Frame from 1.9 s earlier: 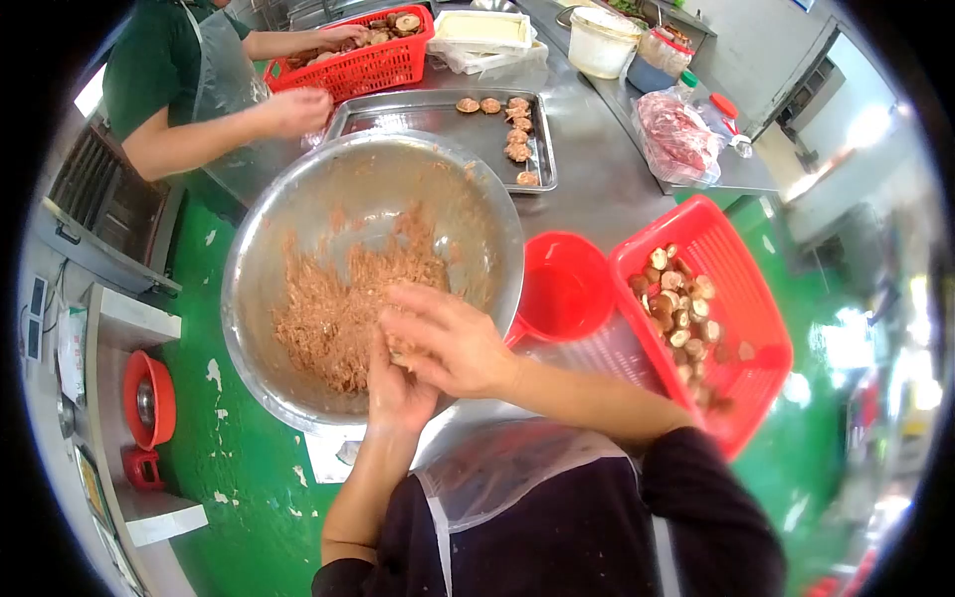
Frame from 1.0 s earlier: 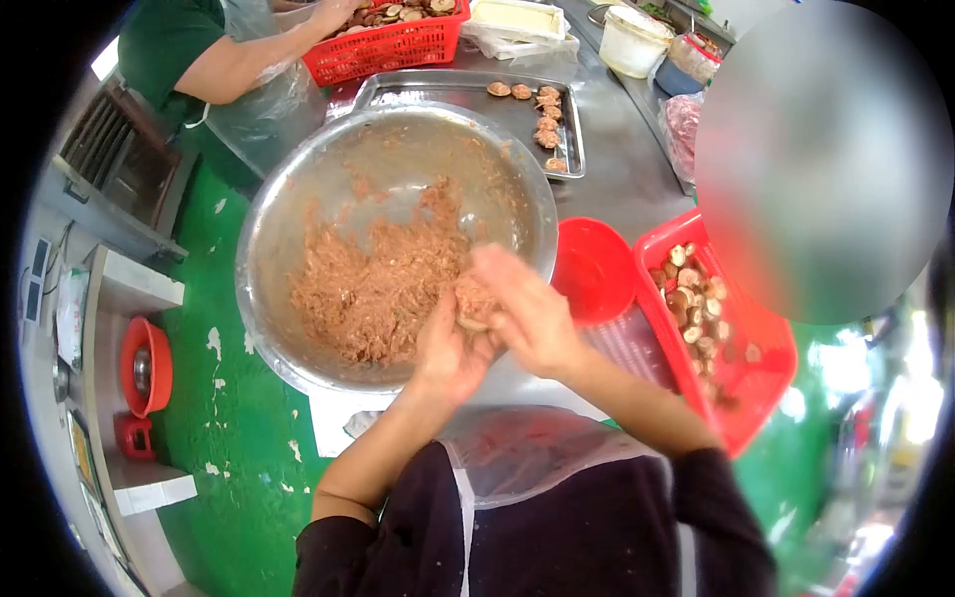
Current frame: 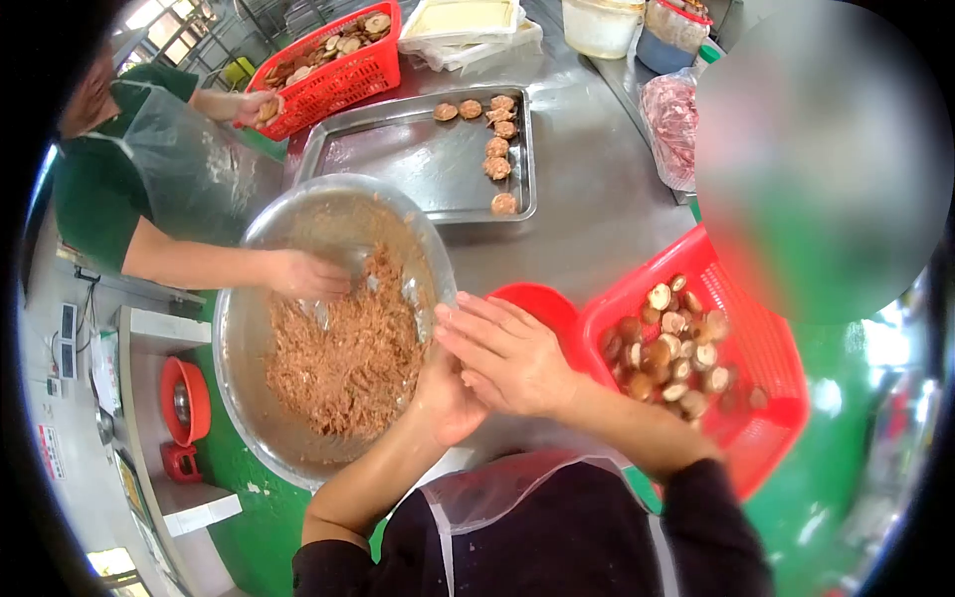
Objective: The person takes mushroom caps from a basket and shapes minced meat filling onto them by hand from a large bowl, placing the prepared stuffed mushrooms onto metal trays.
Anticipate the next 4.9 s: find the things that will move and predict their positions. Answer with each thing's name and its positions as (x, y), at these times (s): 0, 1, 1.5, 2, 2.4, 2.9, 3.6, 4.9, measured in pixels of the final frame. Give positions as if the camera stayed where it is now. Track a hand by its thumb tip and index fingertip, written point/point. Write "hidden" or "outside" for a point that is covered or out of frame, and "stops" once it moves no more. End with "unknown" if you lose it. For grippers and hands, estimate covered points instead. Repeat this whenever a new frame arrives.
stuffed mushroom cap: (427, 286) (472, 143) (485, 125) (485, 125) (485, 125) (485, 125) (485, 125) hidden
stuffed mushroom cap: (497, 167) (497, 167) (497, 167) (497, 167) (510, 176) (512, 179) (551, 179) hidden
left hand: (453, 325)/(490, 314) (469, 120)/(476, 130) (456, 130)/(456, 132) (489, 166)/(494, 161) (500, 181)/(505, 163) (512, 181)/(510, 166) (490, 201)/(492, 187) (420, 416)/(465, 411)
right hand: (471, 371)/(448, 328) (632, 244)/(626, 225) (621, 252)/(613, 238) (622, 252)/(616, 237) (624, 254)/(619, 239) (623, 252)/(619, 239) (719, 330)/(716, 315) (557, 452)/(539, 441)

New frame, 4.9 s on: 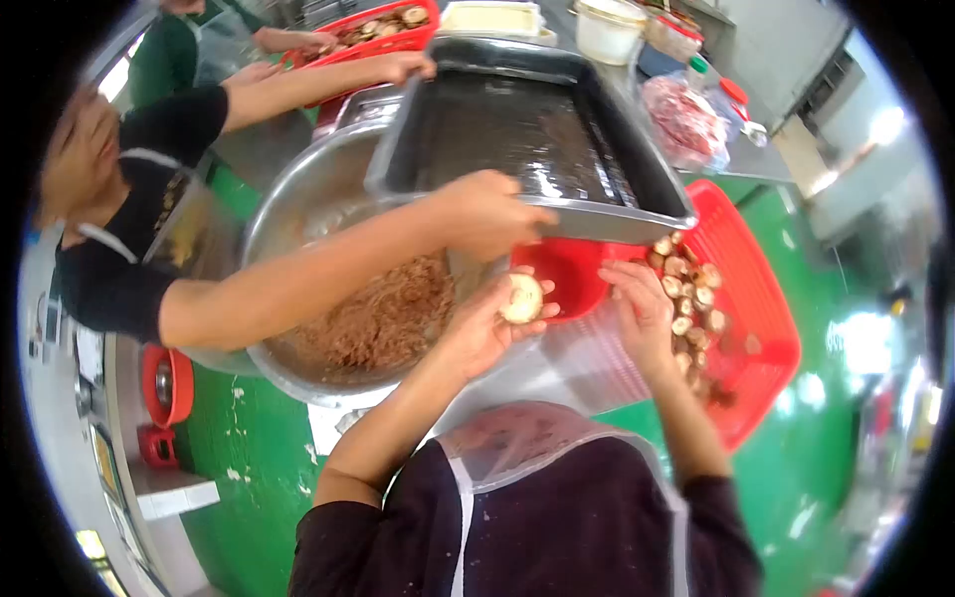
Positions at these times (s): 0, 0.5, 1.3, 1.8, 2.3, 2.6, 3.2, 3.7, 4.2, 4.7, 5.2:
mushroom cap: (521, 297) (407, 328) (442, 346) (445, 338) (390, 322) (333, 317) (313, 321) (332, 315) (375, 324) (365, 315) (365, 298)
left hand: (494, 269)/(531, 271) (413, 351)/(396, 291) (442, 371)/(448, 318) (451, 359)/(448, 306) (381, 310)/(401, 296) (320, 306)/(330, 295) (295, 315)/(306, 302) (311, 309)/(330, 298) (360, 304)/(387, 298) (349, 300)/(374, 288) (345, 296)/(378, 277)
right hand: (617, 294)/(604, 275) (418, 328)/(416, 315) (455, 335)/(457, 329) (466, 347)/(461, 320) (627, 519)/(630, 517) (509, 329)/(498, 311) (443, 294)/(444, 295) (426, 303)/(424, 299) (373, 318)/(361, 293) (376, 312)/(365, 291) (366, 316)/(360, 295)

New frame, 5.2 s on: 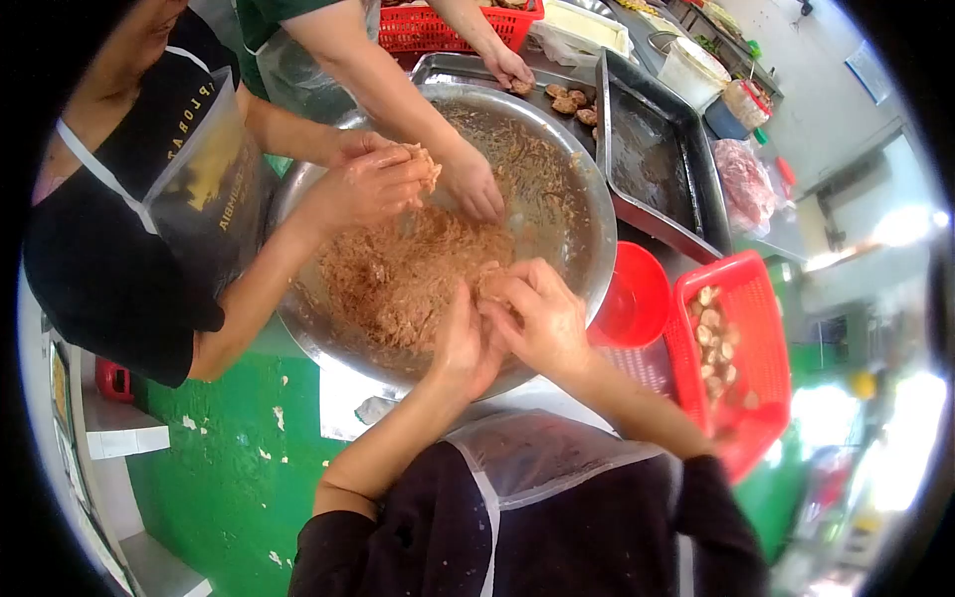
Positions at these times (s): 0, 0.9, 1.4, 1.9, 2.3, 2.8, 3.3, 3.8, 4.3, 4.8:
mushroom cap: (491, 290) (502, 308) (517, 323) (531, 338) (543, 350) (602, 302) (654, 256) (585, 111) hidden hidden
left hand: (459, 280)/(500, 267) (470, 288)/(505, 273) (463, 301)/(525, 290) (499, 314)/(530, 302) (508, 327)/(549, 312) (512, 307)/(559, 297) (609, 219)/(641, 229) (593, 98)/(597, 109) (588, 122)/(586, 130) (629, 98)/(625, 95)
right hand: (493, 312)/(497, 287) (518, 323)/(526, 294) (498, 336)/(491, 305) (502, 338)/(489, 291) (551, 313)/(531, 265) (560, 368)/(549, 322) (684, 266)/(686, 225) (760, 281)/(758, 271) (755, 299)/(752, 293) (749, 348)/(751, 345)

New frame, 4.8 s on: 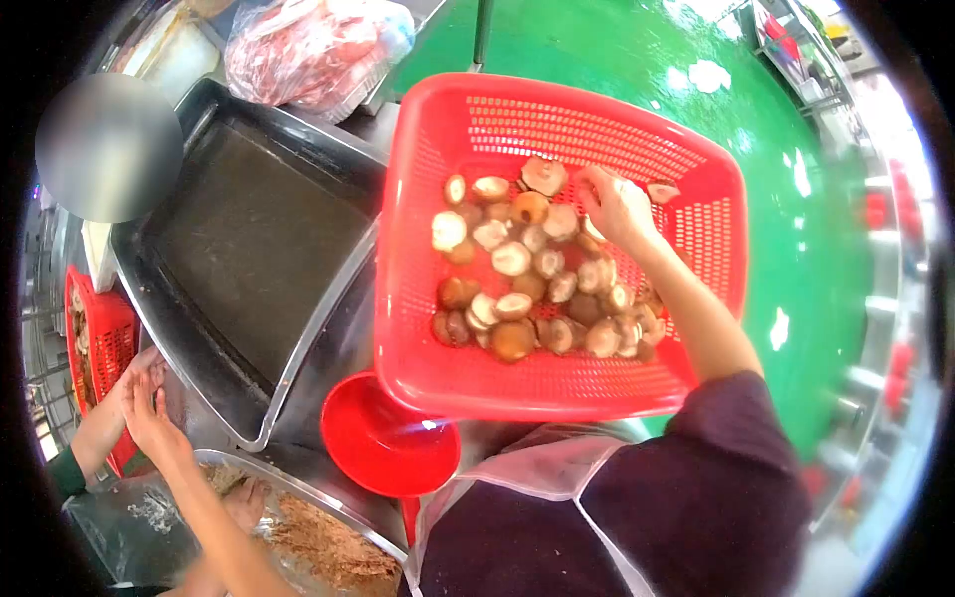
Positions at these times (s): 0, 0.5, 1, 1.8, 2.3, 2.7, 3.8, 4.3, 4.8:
left hand: (140, 376)/(138, 362) (511, 395)/(517, 374) (479, 398)/(477, 377) outside/(354, 589) outside outside outside outside outside/(351, 592)
right hand: (582, 194)/(580, 179) (584, 322)/(570, 309) (512, 328)/(497, 319) outside/(353, 590) (321, 493)/(305, 478) (358, 525)/(352, 521) outside outside outside

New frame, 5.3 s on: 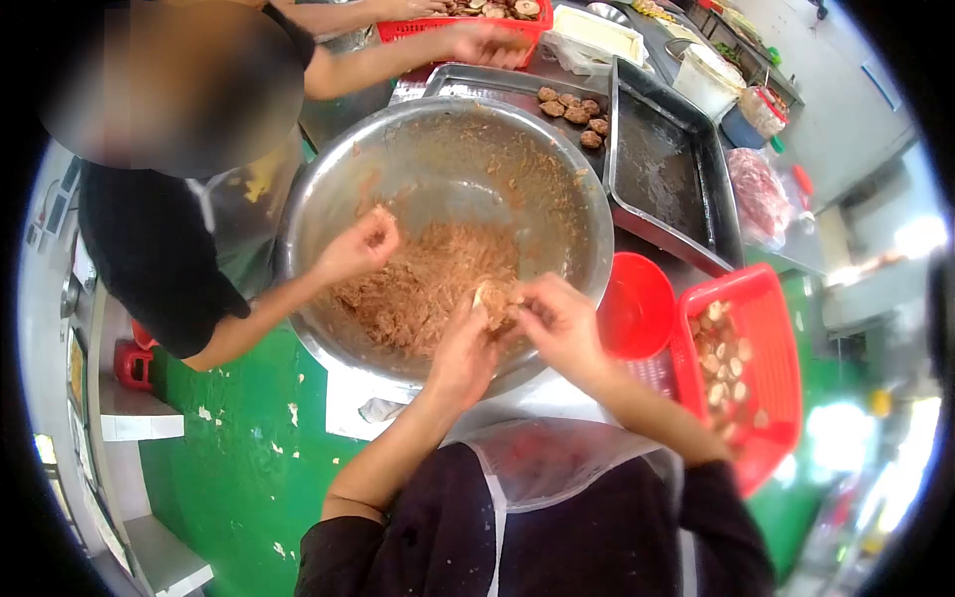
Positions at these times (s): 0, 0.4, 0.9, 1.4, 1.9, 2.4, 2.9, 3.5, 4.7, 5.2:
mushroom cap: (495, 303) (492, 305) (501, 334) (501, 319) (503, 343) (550, 363) (591, 248) (620, 148) hidden hidden
left hand: (469, 298)/(496, 277) (488, 313)/(486, 282) (468, 307)/(508, 306) (465, 300)/(503, 286) (447, 318)/(513, 302) (493, 327)/(562, 324) (559, 315)/(609, 322) (608, 115)/(625, 133) (630, 88)/(623, 87) (576, 280)/(581, 260)
right hand: (519, 308)/(522, 294) (514, 321)/(515, 308) (508, 329)/(491, 306) (505, 339)/(503, 281) (503, 340)/(497, 297) (553, 343)/(542, 306) (596, 345)/(592, 306) (780, 237)/(752, 224) (777, 347)/(776, 341) (682, 365)/(689, 320)

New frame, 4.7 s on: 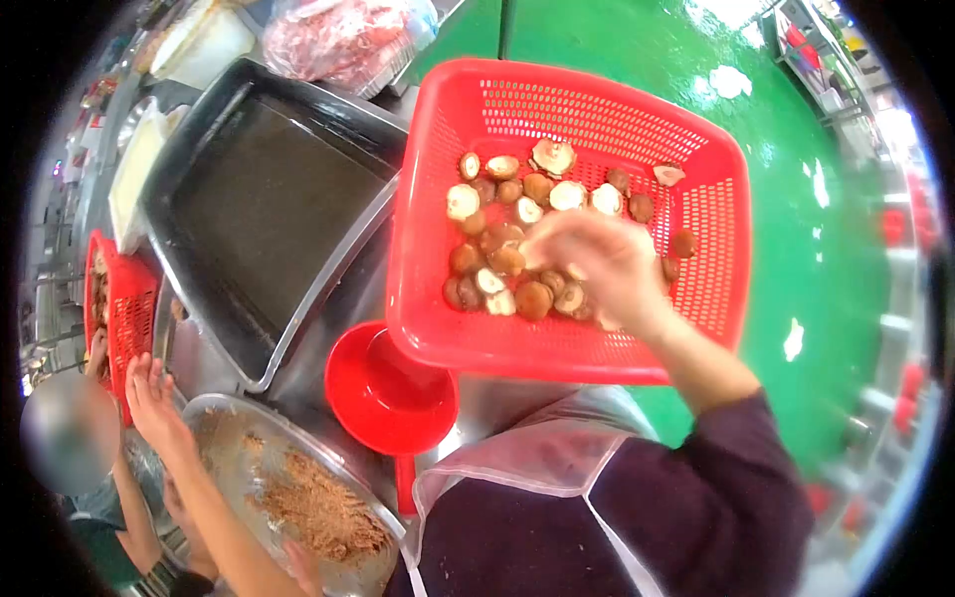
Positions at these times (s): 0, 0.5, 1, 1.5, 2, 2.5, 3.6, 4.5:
mushroom cap: hidden hidden hidden hidden hidden (529, 249) (244, 473) (338, 574)
left hand: (133, 378)/(135, 356) (332, 536)/(315, 522) (316, 512)/(306, 503) (350, 521)/(322, 502) (345, 529)/(323, 512) (437, 392)/(414, 351) (238, 488)/(228, 464) (335, 583)/(323, 569)
right hand: (547, 246)/(534, 243) (431, 553)/(375, 555) (577, 305)/(570, 295) (600, 294)/(592, 290) (532, 287)/(521, 273) (546, 246)/(541, 231) (255, 540)/(224, 545) (332, 489)/(322, 494)

